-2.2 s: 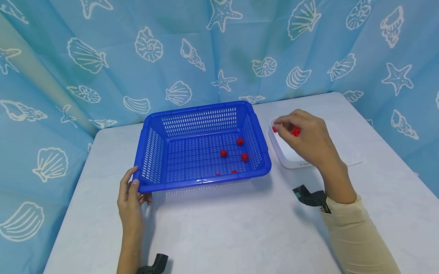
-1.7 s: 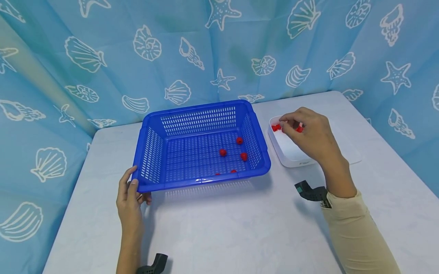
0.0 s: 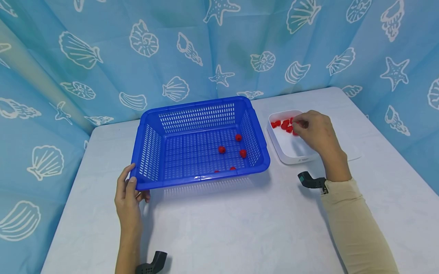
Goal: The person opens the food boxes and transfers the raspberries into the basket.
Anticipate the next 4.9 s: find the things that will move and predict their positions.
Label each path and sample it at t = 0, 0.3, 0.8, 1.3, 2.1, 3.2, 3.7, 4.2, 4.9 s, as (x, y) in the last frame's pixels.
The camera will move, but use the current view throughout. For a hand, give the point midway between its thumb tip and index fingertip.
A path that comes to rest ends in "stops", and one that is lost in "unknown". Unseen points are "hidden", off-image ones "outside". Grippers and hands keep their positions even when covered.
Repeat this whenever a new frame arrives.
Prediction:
red raspberry: hidden hidden (300, 128) (299, 130) (300, 127) (283, 119) (273, 123) (267, 126) (257, 132)
right hand: (295, 125) (298, 126) (299, 129) (299, 131) (298, 127) (288, 121) (279, 125) (273, 127) (263, 134)

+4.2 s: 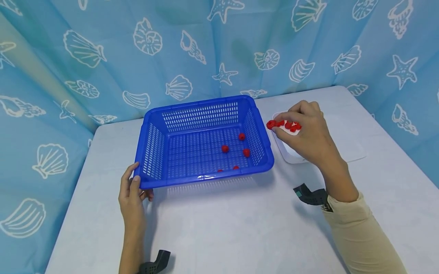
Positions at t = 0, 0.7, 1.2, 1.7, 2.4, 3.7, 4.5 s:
red raspberry: (271, 125) (261, 131) (249, 166) stops
right hand: (277, 126) (267, 132) (264, 132) (281, 122) (294, 115) (296, 125) (296, 130)

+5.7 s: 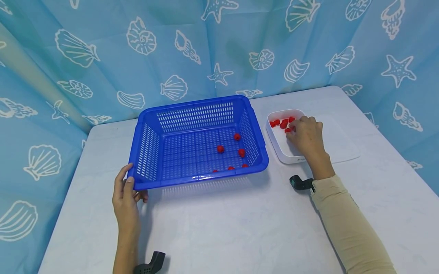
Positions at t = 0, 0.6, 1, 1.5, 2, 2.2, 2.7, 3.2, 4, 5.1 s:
red raspberry: (288, 131) (288, 131) (286, 126) (283, 123) (277, 122) (275, 122) (265, 125) (254, 132) (242, 166) (242, 166)
right hand: (290, 132) (289, 131) (289, 128) (286, 123) (280, 122) (278, 122) (267, 125) (255, 131) (261, 125) (283, 120)

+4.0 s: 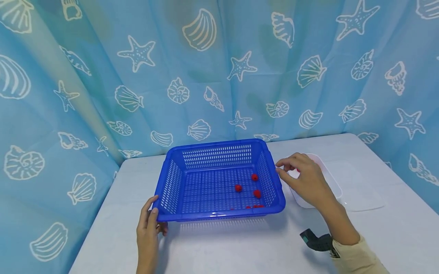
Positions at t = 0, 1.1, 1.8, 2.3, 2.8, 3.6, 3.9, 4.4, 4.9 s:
red raspberry: hidden hidden hidden (305, 174) (301, 166) (286, 167) (278, 170) (265, 179) (241, 198)
right hand: (278, 167) (299, 163) (301, 169) (303, 175) (301, 167) (286, 168) (279, 170) (270, 174) (281, 166)

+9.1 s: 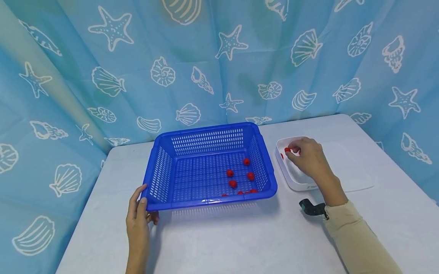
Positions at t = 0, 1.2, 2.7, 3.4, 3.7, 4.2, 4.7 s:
red raspberry: (287, 150) (280, 148) (266, 154) (262, 156) (259, 158) (257, 161) (254, 164)
right hand: (289, 151) (283, 149) (270, 154) (265, 158) (263, 160) (260, 161) (258, 164)

